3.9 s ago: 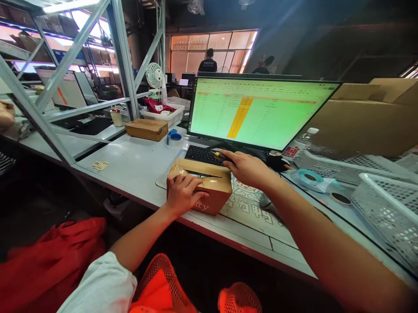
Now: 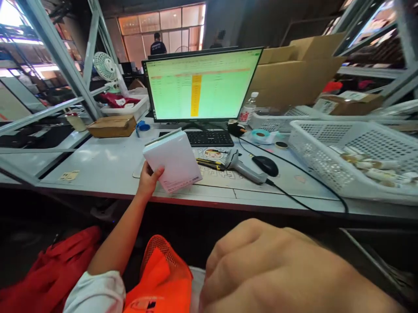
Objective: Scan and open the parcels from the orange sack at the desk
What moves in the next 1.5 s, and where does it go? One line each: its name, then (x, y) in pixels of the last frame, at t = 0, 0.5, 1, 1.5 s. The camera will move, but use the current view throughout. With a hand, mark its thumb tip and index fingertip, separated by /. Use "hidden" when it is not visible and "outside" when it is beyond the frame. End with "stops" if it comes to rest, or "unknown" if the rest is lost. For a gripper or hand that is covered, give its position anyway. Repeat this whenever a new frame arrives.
white product box: (172, 162) (173, 153) (172, 151) (168, 157)
grey barcode scanner: (240, 165) (236, 162) (231, 169) (236, 161)
left hand: (164, 165)/(158, 160) (163, 156)/(158, 154) (166, 155)/(156, 152) (164, 163)/(153, 158)

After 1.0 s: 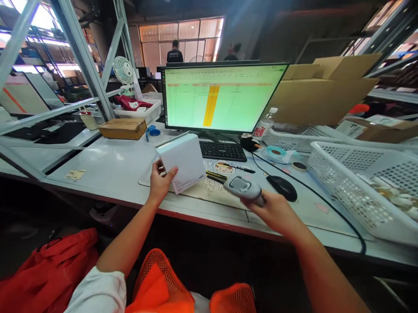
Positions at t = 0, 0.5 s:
grey barcode scanner: (244, 189) (248, 179)
left hand: (176, 166)/(165, 161) (172, 174)/(161, 166)
right hand: (241, 198)/(242, 196) (250, 188)/(254, 180)

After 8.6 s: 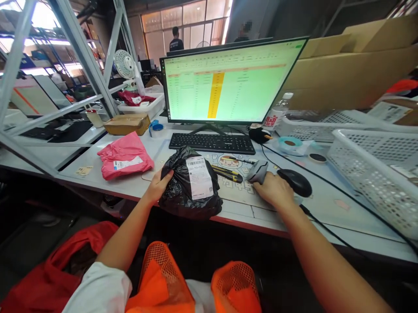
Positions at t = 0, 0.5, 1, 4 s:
grey barcode scanner: (259, 173) (261, 170) (264, 168) (265, 183)
black and yellow utility knife: (227, 174) (227, 174) (227, 174) (195, 184)
black plastic mailer: (191, 184) (191, 186) (185, 188) (182, 188)

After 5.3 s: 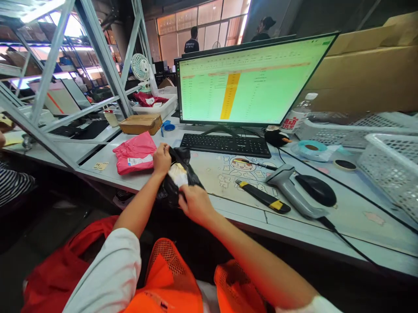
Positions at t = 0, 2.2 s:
cream and white soft packet: (178, 175) (203, 206)
left hand: (166, 148)/(168, 148) (199, 182)/(206, 172)
right hand: (182, 197)/(181, 195) (226, 212)/(216, 179)

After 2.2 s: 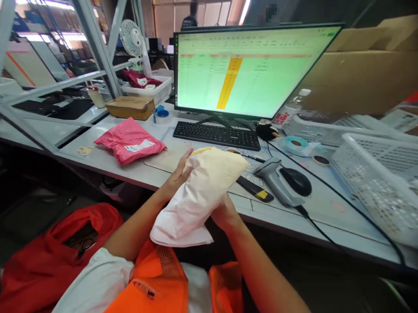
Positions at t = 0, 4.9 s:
cream and white soft packet: (197, 193) (177, 184)
left hand: (195, 168)/(201, 159) (173, 171)/(172, 159)
right hand: (221, 198)/(210, 166) (270, 143)/(265, 147)

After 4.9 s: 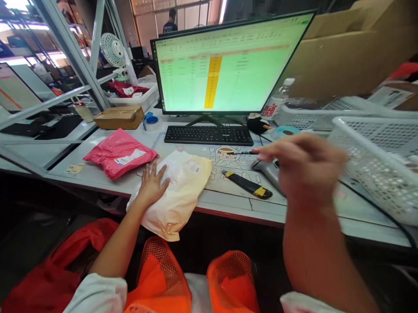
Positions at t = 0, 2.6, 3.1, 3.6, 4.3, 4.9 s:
grey barcode scanner: (268, 171) (268, 171) (268, 171) (263, 165) (205, 173) (258, 159)
pink plastic mailer: (121, 153) (135, 158) (176, 163) (164, 169) (166, 178) (170, 173)
left hand: (167, 179)/(165, 166) (129, 173)/(116, 157) (163, 178)/(145, 158) (184, 187)/(176, 169) (228, 220)/(214, 189) (192, 217)/(189, 183)
right hand: (257, 140)/(253, 145) (273, 183)/(273, 172) (189, 151)/(195, 145) (260, 176)/(277, 167) (232, 181)/(238, 176) (261, 168)/(266, 167)

